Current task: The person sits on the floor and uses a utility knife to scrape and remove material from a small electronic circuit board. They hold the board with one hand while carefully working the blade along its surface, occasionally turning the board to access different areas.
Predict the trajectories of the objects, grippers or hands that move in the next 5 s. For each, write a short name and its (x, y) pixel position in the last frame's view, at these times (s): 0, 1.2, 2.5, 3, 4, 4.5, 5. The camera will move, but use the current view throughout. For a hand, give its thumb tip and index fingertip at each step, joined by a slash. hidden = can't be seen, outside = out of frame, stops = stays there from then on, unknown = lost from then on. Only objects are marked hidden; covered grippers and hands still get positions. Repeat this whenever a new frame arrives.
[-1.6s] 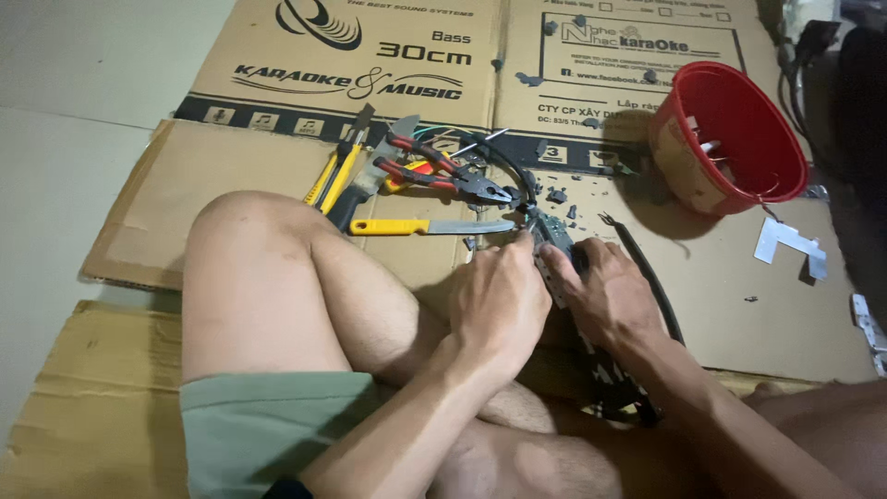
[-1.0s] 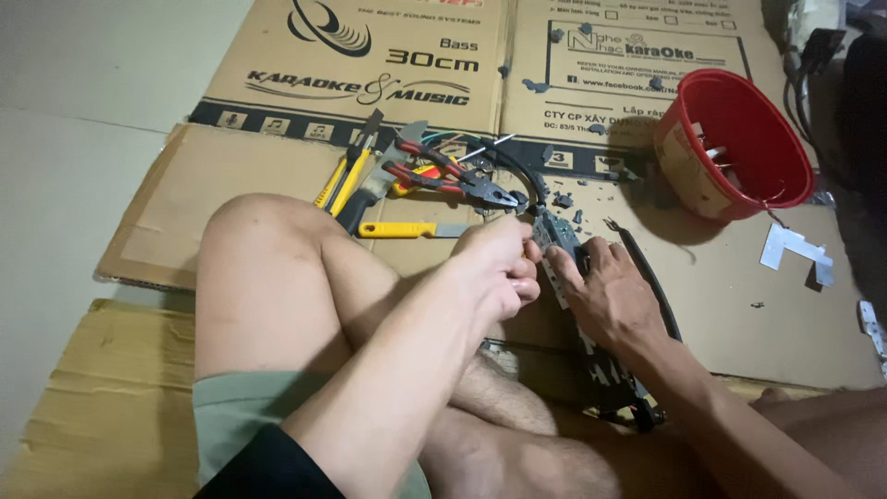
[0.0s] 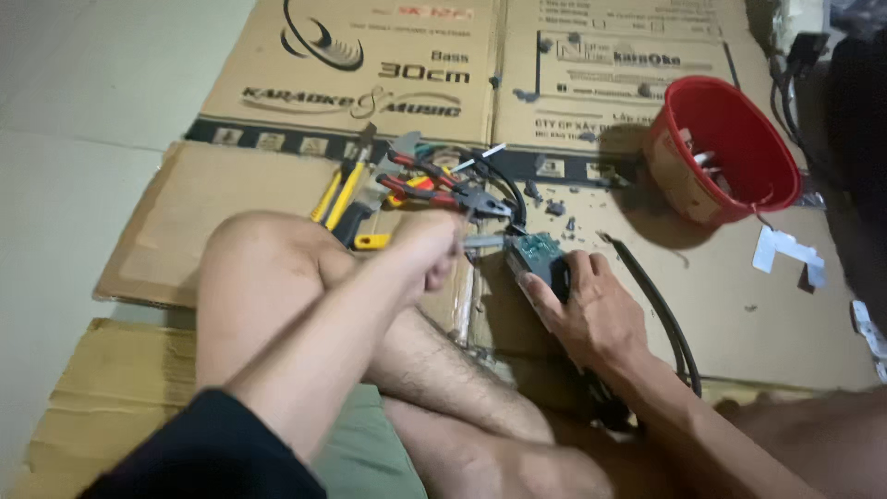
potted circuit board with black cables: (565, 305) (566, 306) (567, 304) (570, 293) (595, 292) (590, 298) (591, 300)
thin metal scraping tool with yellow handle: hidden (471, 299) (475, 258) (475, 258) (487, 246) (503, 271) (485, 275)
left hand: (461, 228)/(466, 236) (504, 250)/(507, 260) (533, 287)/(528, 291) (540, 295)/(525, 309) (494, 255)/(483, 265) (490, 279)/(500, 288) (469, 277)/(471, 285)
right hand: (531, 275)/(567, 264) (534, 281)/(562, 266) (543, 278)/(537, 270) (555, 281)/(554, 289) (573, 319)/(596, 255) (538, 294)/(584, 257) (539, 295)/(583, 256)

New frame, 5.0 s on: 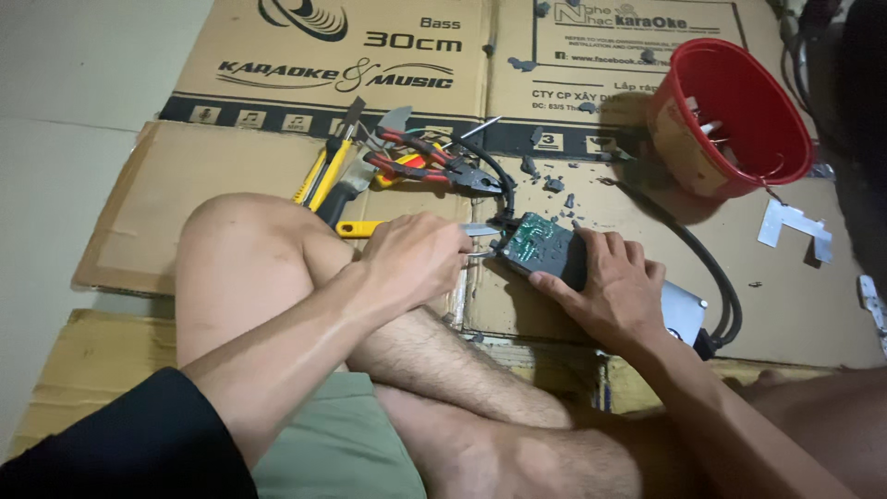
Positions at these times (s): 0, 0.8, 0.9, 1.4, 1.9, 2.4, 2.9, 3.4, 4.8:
thin metal scraping tool with yellow handle: (474, 255) (490, 250) (490, 251) (487, 253) (485, 256) (491, 258) (484, 228) hidden (492, 237)
left hand: (458, 257)/(460, 265) (465, 259)/(463, 268) (480, 252)/(474, 267) (474, 293)/(473, 300) (462, 281)/(459, 285) (465, 280)/(465, 287) (476, 247)/(469, 251) (494, 251)/(496, 261) (494, 248)/(498, 261)

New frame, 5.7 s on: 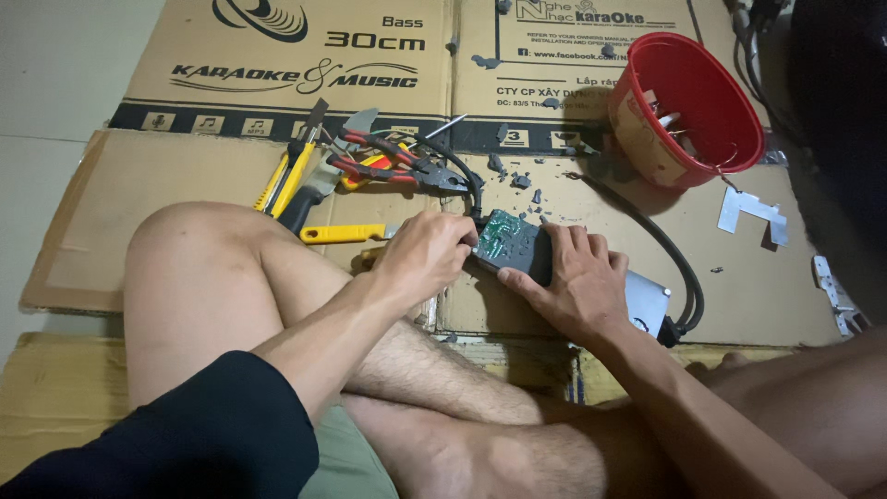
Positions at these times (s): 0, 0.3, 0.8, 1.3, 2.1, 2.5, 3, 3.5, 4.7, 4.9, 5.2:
thin metal scraping tool with yellow handle: (377, 254) (379, 253) (447, 244) (453, 233) (487, 276) (513, 254) (508, 258) hidden hidden hidden (533, 256)
left hand: (465, 248)/(466, 251) (468, 246)/(467, 248) (450, 190)/(430, 167) (446, 261)/(441, 254) (481, 303)/(499, 272) (495, 291)/(515, 265) (475, 294)/(498, 272) (474, 288)/(495, 277) (495, 313)/(515, 276) (497, 313)/(519, 281) (509, 301)/(527, 265)
right hand: (499, 270)/(545, 229) (500, 269)/(545, 229) (499, 268)/(546, 227) (499, 268)/(547, 225) (521, 292)/(565, 240) (525, 288)/(567, 240) (522, 286)/(565, 242) (524, 290)/(566, 241) (525, 292)/(563, 243) (528, 293)/(568, 240) (528, 290)/(570, 240)

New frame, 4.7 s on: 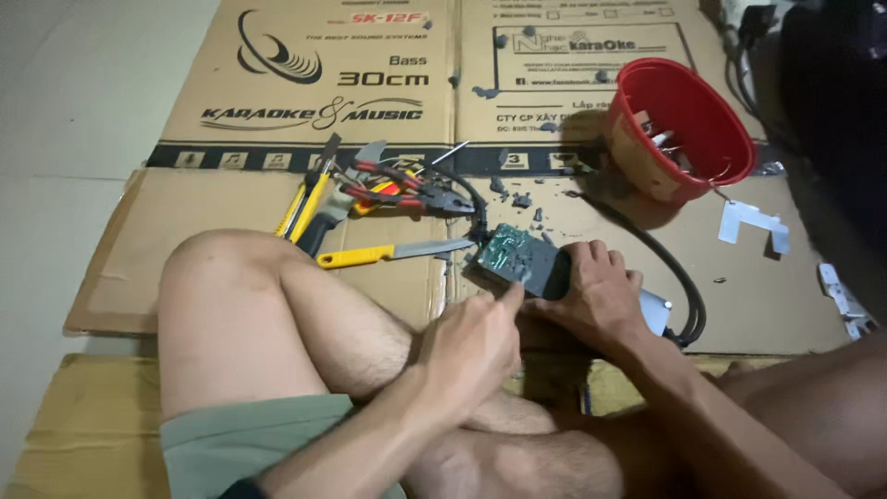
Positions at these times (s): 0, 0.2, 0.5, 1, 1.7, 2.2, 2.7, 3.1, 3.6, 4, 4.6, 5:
thin metal scraping tool with yellow handle: hidden hidden (535, 270) (544, 257) (542, 253) hidden hidden hidden hidden hidden hidden (511, 272)
left hand: (499, 326)/(518, 290) (501, 325)/(522, 295) (513, 315)/(530, 279) (530, 300)/(547, 270) (528, 295)/(540, 268) (525, 290)/(534, 275) (505, 293)/(512, 281) (512, 296)/(526, 291) (519, 297)/(524, 291) (516, 280)/(519, 284) (524, 287)/(533, 280) (509, 287)/(517, 266)
right hand: (531, 306)/(566, 258) (534, 307)/(571, 255) (533, 304)/(573, 255) (533, 305)/(573, 257) (535, 304)/(573, 257) (538, 308)/(574, 258) (527, 312)/(569, 262) (523, 312)/(567, 262) (527, 310)/(569, 261) (523, 308)/(568, 261) (533, 307)/(570, 258) (534, 273)/(559, 235)

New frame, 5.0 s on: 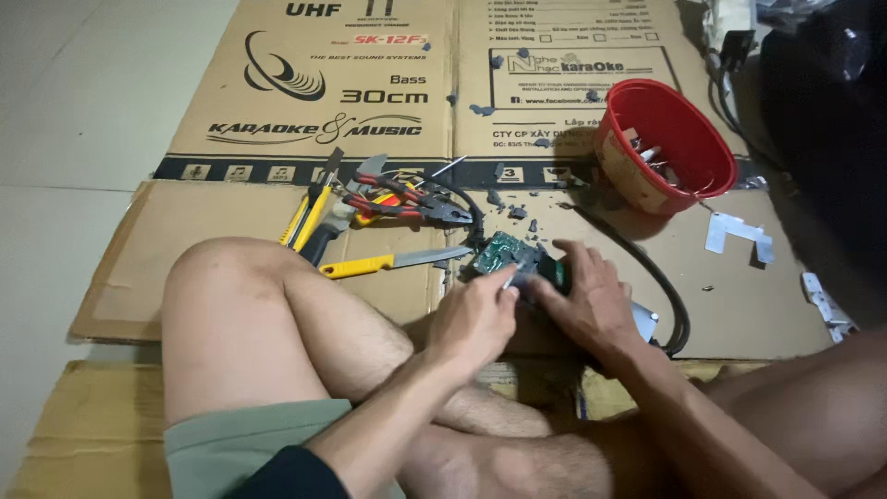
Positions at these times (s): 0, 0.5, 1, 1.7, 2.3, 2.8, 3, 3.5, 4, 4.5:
potted circuit board with black cables: (554, 284) (538, 289) (554, 298) (552, 288) (550, 290) (553, 290) (553, 287) (555, 288) (546, 284) (531, 287)
thin metal scraping tool with yellow handle: (507, 281) (489, 280) (502, 292) (504, 290) (505, 289) hidden hidden hidden (490, 264) (467, 265)
left hand: (505, 295)/(512, 276) (489, 290)/(492, 280) (488, 326)/(504, 310) (487, 316)/(504, 290) (481, 325)/(503, 296) (490, 324)/(514, 299) (508, 315)/(519, 294) (526, 306)/(538, 287) (490, 284)/(498, 272) (475, 284)/(478, 274)
right hand: (529, 283)/(553, 247) (548, 256)/(555, 259) (536, 257)/(573, 223) (542, 330)/(578, 280) (540, 330)/(578, 279) (543, 333)/(578, 282) (538, 328)/(577, 280) (541, 323)/(580, 280) (521, 300)/(558, 258) (513, 265)/(524, 235)

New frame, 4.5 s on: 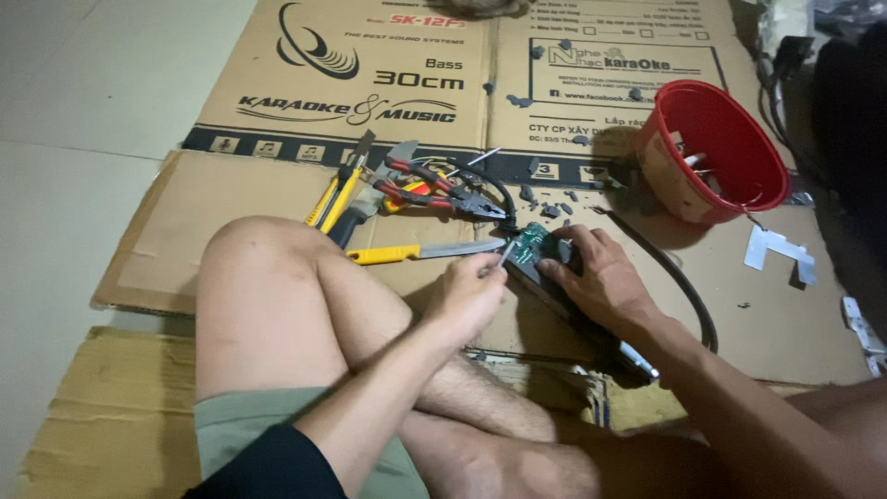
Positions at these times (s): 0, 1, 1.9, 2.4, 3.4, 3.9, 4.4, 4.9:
potted circuit board with black cables: (568, 288) (585, 284) stops
thin metal scraping tool with yellow handle: (500, 259) (542, 276) (553, 272) hidden hidden hidden hidden hidden
left hand: (508, 280)/(509, 269) (530, 289)/(537, 296) (554, 312)/(554, 292) (551, 291)/(557, 286) (547, 283)/(549, 284) (525, 314)/(527, 308) (525, 317)/(530, 299) (533, 300)/(540, 278)
right hand: (544, 263)/(557, 233) (548, 307)/(599, 272) (562, 311)/(599, 271) stops

